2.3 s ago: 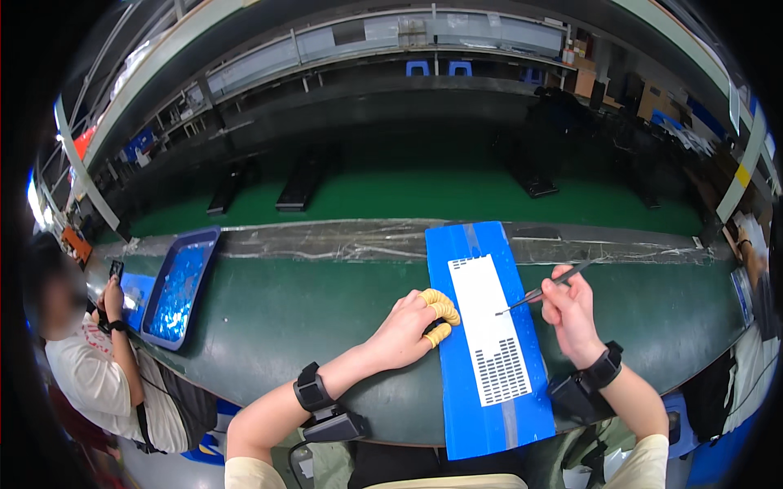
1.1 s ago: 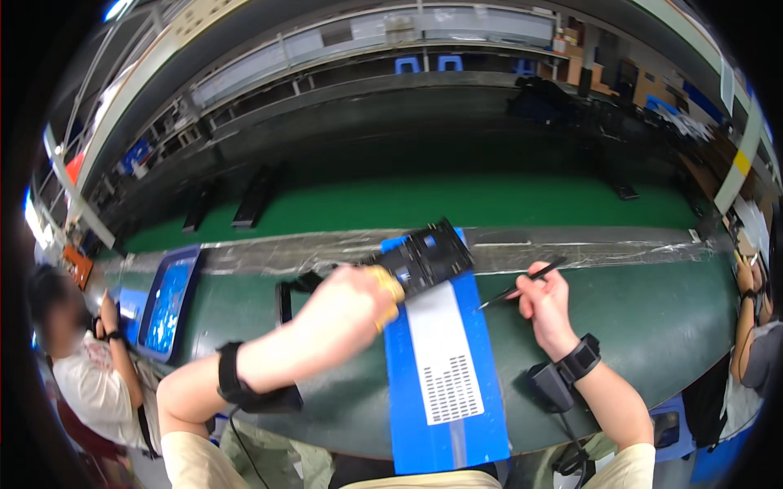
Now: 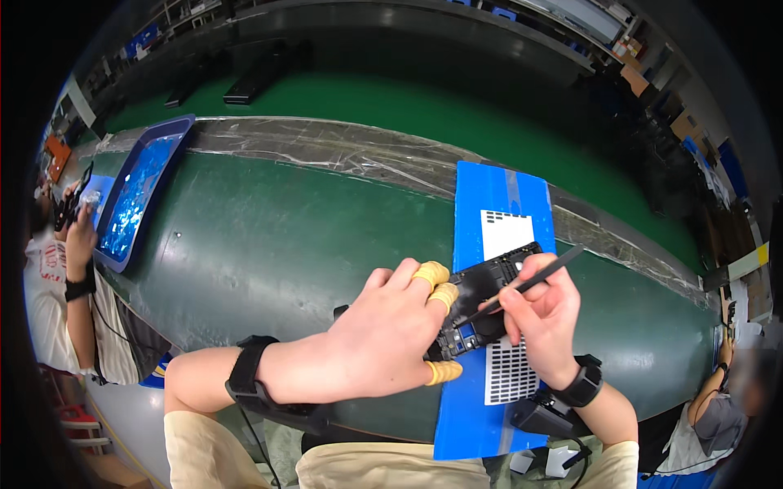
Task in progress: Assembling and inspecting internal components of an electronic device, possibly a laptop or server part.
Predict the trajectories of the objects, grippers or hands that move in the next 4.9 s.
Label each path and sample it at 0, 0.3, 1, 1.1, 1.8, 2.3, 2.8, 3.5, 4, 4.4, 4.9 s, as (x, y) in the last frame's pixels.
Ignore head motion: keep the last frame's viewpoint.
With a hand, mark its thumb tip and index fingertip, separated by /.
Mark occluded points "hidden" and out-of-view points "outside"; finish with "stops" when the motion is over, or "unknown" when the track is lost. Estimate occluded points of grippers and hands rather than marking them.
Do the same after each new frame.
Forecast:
black plastic device housing: (459, 306) (454, 309) (447, 321) stops
left hand: (446, 367)/(445, 293) (442, 372)/(441, 300) (440, 373)/(446, 284) (438, 376)/(443, 284) (440, 377)/(444, 283) (440, 378)/(444, 284) (440, 380)/(428, 289) (439, 378)/(428, 291) (439, 379)/(426, 291) (440, 376)/(432, 291) (438, 376)/(436, 292)

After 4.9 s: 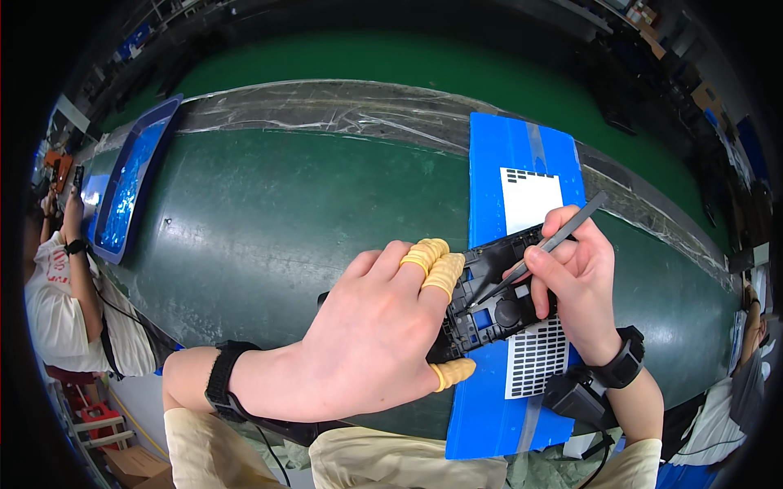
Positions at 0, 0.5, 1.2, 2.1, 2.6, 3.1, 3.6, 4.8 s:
black tweezers: (542, 248) (541, 248) (541, 248) (558, 232) (617, 238) (617, 238) (619, 239) (617, 266)
black plastic device housing: (461, 304) (466, 306) (483, 302) (522, 310) (547, 422) (56, 285) (196, 226) (254, 3)
left hand: (452, 366)/(449, 265) (453, 367)/(451, 264) (449, 362)/(454, 311) (451, 359)/(454, 314) (404, 396)/(382, 258) unknown

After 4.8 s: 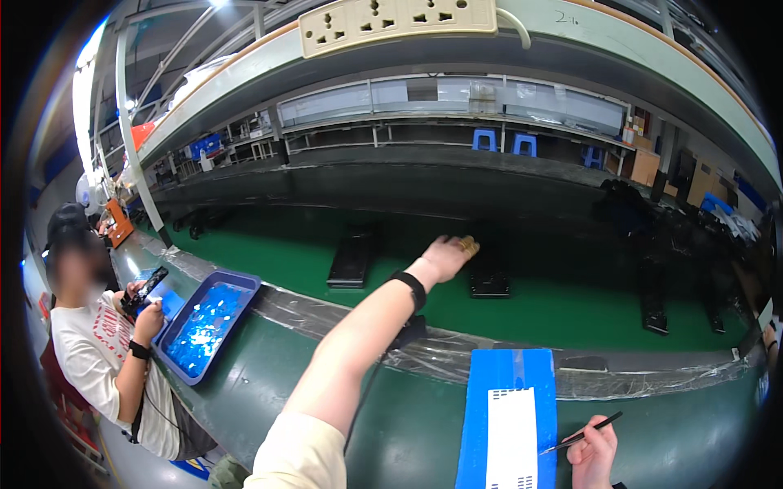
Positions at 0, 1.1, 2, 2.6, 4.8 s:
black tweezers: (582, 434) (568, 427) (556, 448) (555, 448) (470, 430)
black plastic device housing: (489, 269) (434, 438) (417, 455) (417, 462) (416, 473)
left hand: (454, 260)/(470, 244) (439, 466)/(435, 459) (434, 480)/(435, 470) outside/(425, 471) outside/(413, 451)
right hand: (590, 426)/(592, 421) (573, 419)/(578, 414) (546, 449)/(556, 440) (552, 445)/(562, 437) (460, 435)/(471, 422)

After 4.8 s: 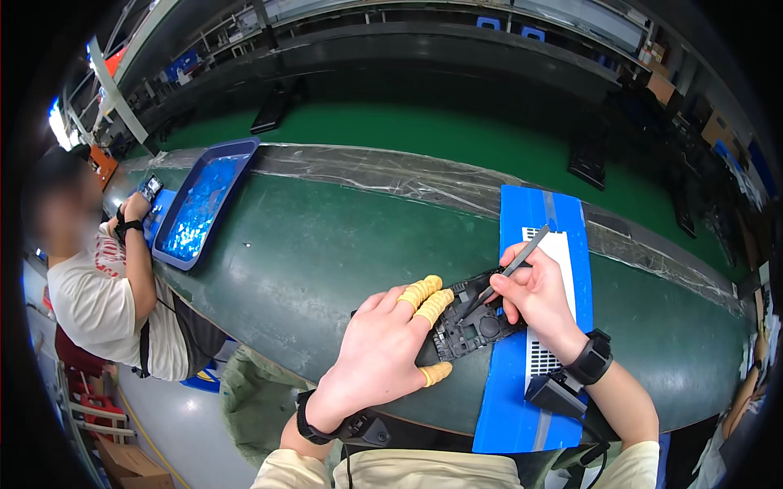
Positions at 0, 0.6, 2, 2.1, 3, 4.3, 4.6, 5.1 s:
black tweezers: (504, 273) (505, 273) (591, 305) (595, 305) (583, 306) (589, 314) (590, 312) (601, 307)
black plastic device housing: (450, 324) (451, 323) (478, 329) (481, 334) (325, 287) (384, 92) stops
black plastic device housing: (587, 156) (587, 156) (587, 156) (587, 156) (587, 156) (568, 110) (537, 125) (529, 161)
left hand: (441, 361)/(446, 295) (438, 360)/(444, 315) (403, 381)/(351, 282) (398, 375)/(335, 273) (367, 251)/(326, 171) (536, 167)/(546, 150) (550, 182)/(551, 153) (443, 187)/(452, 174)
right hand: (494, 279)/(505, 262) (494, 277)/(503, 263) (592, 301)/(595, 293) (595, 301)/(599, 293) (576, 306)/(586, 296) (582, 316)/(591, 306) (591, 308)/(600, 300) (608, 301)/(615, 294)

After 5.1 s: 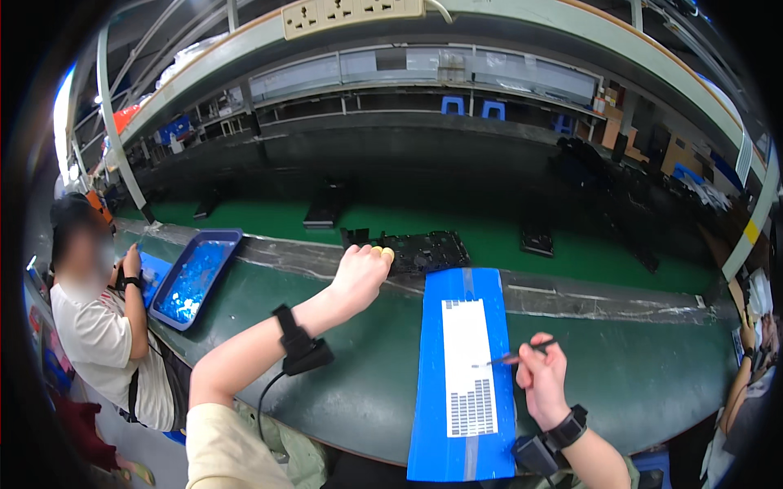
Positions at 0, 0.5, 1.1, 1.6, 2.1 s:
black tweezers: (520, 355) (499, 349) (465, 343) stops
black plastic device housing: (406, 253) (411, 376) (403, 367) (411, 370) (410, 370)
left hand: (379, 274)/(385, 263) (400, 414)/(393, 396) (408, 408)/(410, 369) stops
right hand: (525, 348)/(533, 341) (496, 345)/(507, 334) (460, 344)/(470, 332) stops

